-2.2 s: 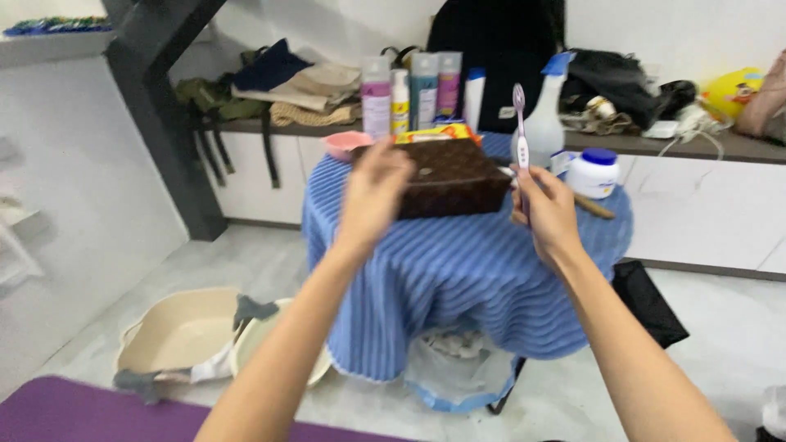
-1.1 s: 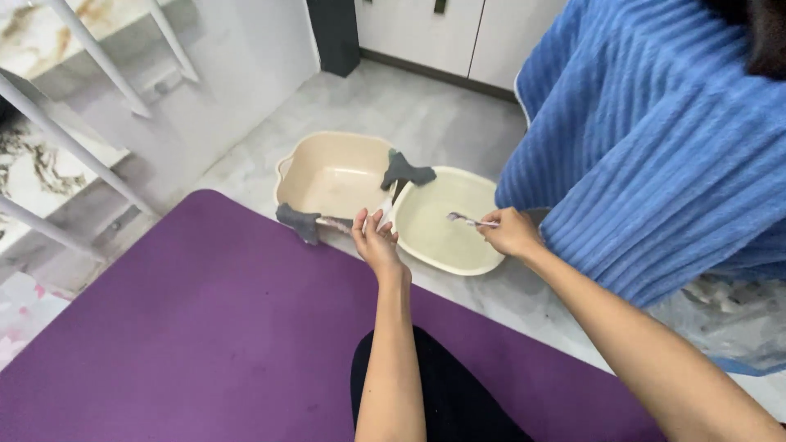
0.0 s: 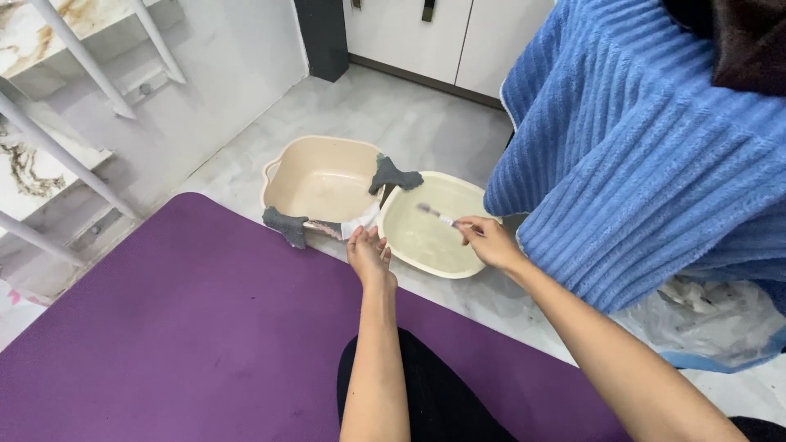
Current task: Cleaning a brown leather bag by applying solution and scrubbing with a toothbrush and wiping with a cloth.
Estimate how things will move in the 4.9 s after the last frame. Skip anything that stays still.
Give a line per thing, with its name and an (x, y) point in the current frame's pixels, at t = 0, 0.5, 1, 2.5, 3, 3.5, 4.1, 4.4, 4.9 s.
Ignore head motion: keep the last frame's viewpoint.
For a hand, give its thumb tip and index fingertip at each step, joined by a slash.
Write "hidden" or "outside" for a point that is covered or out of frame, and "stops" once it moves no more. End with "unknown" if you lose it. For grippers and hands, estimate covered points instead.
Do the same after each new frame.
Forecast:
purple and white toothbrush: (447, 220) (466, 239) (459, 231) outside outside outside outside outside outside
brown monogram leather bag: (739, 39) (739, 39) (739, 39) (691, 80) (695, 87) (684, 89) (707, 61) (736, 42) (703, 44)
left hand: (364, 232)/(361, 228) (368, 235)/(362, 231) (376, 240)/(371, 237) outside outside outside outside outside outside
right hand: (462, 232)/(456, 227) (489, 265)/(478, 262) (479, 255)/(466, 239) outside outside outside outside outside outside

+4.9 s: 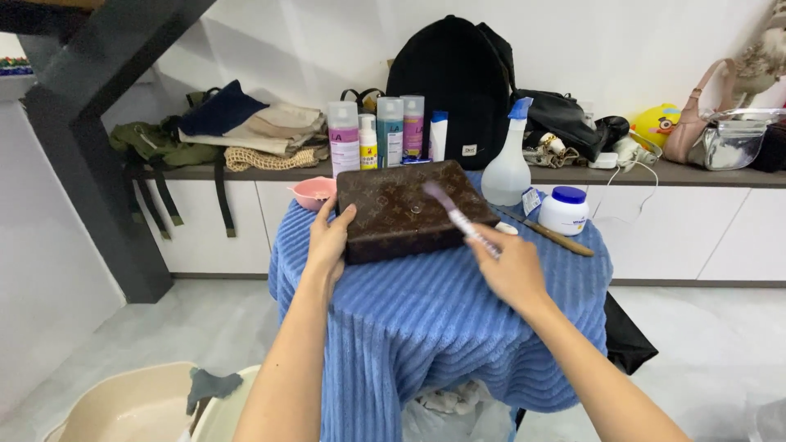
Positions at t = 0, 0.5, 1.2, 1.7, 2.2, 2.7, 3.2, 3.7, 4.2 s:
purple and white toothbrush: (462, 221) (469, 218) (477, 220) (415, 244) (490, 237) (408, 253) (498, 243) (503, 236) (472, 242)
right hand: (471, 243)/(467, 228) (478, 235)/(473, 227) (494, 237)/(491, 230) (430, 261)/(425, 255) (506, 253)/(500, 250) (428, 274)/(420, 267) (506, 264)/(500, 259) (509, 258)/(508, 257) (496, 253)/(495, 256)

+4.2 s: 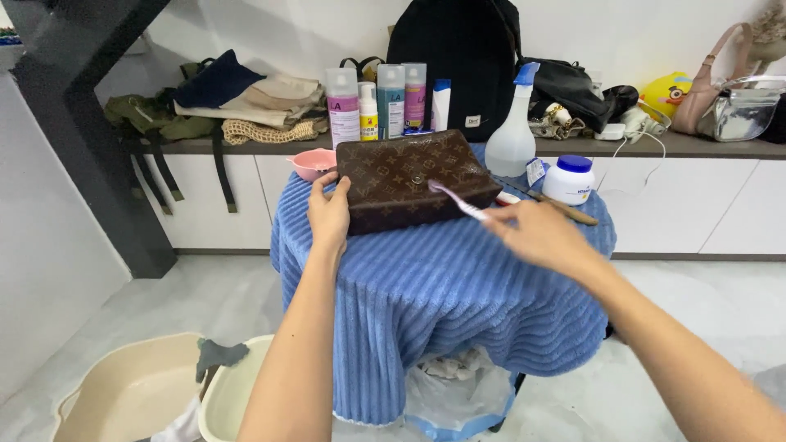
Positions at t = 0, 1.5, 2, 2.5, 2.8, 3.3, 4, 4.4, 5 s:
purple and white toothbrush: (470, 210) (451, 188) (474, 180) (465, 173) (485, 174) (475, 169) (486, 168) (493, 159) (473, 161)
right hand: (495, 220)/(494, 225) (465, 198)/(462, 197) (485, 192)/(482, 193) (481, 184)/(476, 185) (498, 179)/(496, 181) (491, 180)/(491, 179) (499, 175)/(491, 168) (496, 168)/(492, 164) (488, 171)/(480, 163)

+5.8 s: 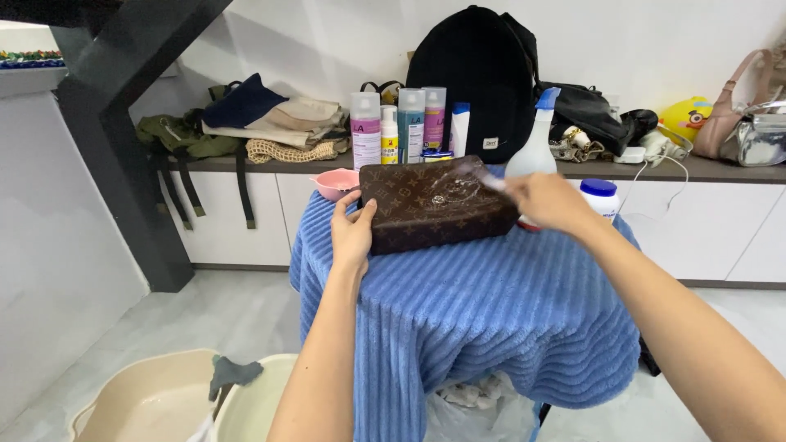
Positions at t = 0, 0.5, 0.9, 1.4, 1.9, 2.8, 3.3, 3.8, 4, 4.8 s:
purple and white toothbrush: (494, 183) (494, 182) (475, 195) (475, 172) (462, 193) (474, 189) (459, 203) (462, 206) (490, 190) (517, 175)
right hand: (506, 194)/(496, 191) (504, 197)/(497, 192) (495, 205)/(489, 200) (489, 184)/(485, 181) (475, 199)/(472, 197) (483, 201)/(477, 195) (480, 211)/(475, 203) (487, 214)/(480, 205) (499, 204)/(496, 199) (525, 196)/(525, 182)

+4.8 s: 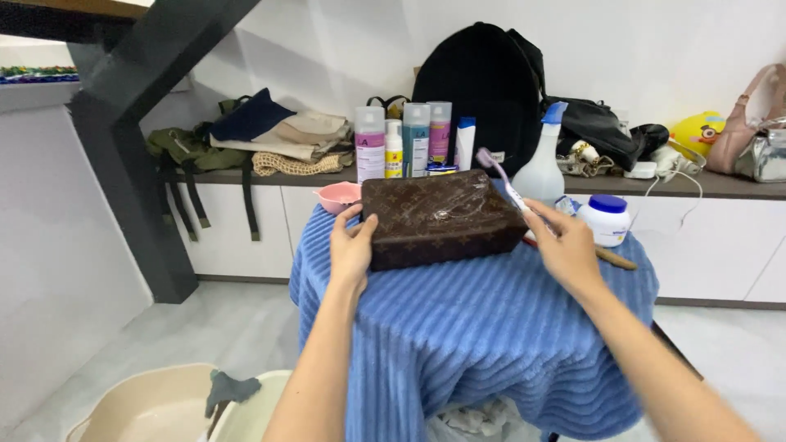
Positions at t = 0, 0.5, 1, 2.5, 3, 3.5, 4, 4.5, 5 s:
purple and white toothbrush: (516, 196) (526, 206) (530, 186) (528, 199) (528, 217) (533, 211) (496, 257) (530, 239) (503, 264)
right hand: (524, 219)/(524, 204) (544, 217)/(539, 203) (560, 196)/(540, 190) (551, 217)/(533, 208) (555, 223)/(532, 216) (553, 228)/(537, 224) (516, 273)/(506, 258) (535, 265)/(527, 250) (516, 294)/(509, 278)

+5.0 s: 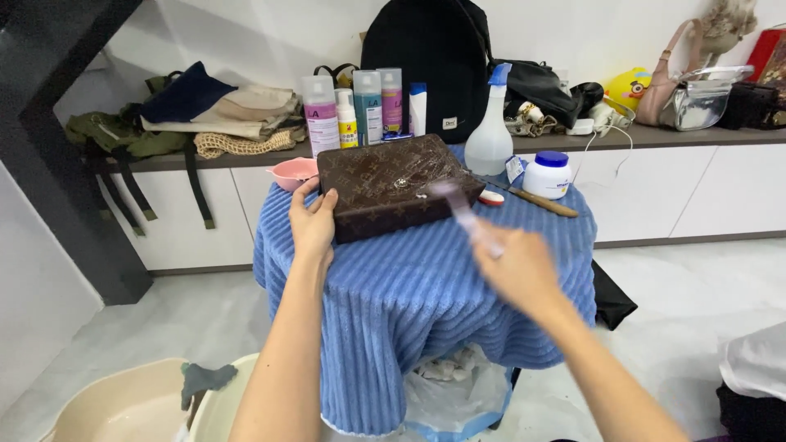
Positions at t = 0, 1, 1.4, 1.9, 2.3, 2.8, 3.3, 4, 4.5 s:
purple and white toothbrush: (467, 219) (384, 234) (361, 243) (448, 157) (421, 167) (431, 156) (436, 170) (417, 172) (399, 185)
left hand: (334, 188)/(316, 179) (323, 188)/(317, 180) (305, 191)/(318, 180) (314, 188)/(318, 182) (317, 188)/(318, 182) (322, 189)/(319, 183) (328, 190)/(323, 182) stops
right hand: (481, 245)/(473, 232) (401, 258)/(394, 238) (383, 271)/(372, 242) (447, 174)/(449, 161) (428, 181)/(428, 175) (440, 169)/(436, 158) (449, 174)/(445, 168) (434, 182)/(429, 173) (421, 187)/(418, 182)

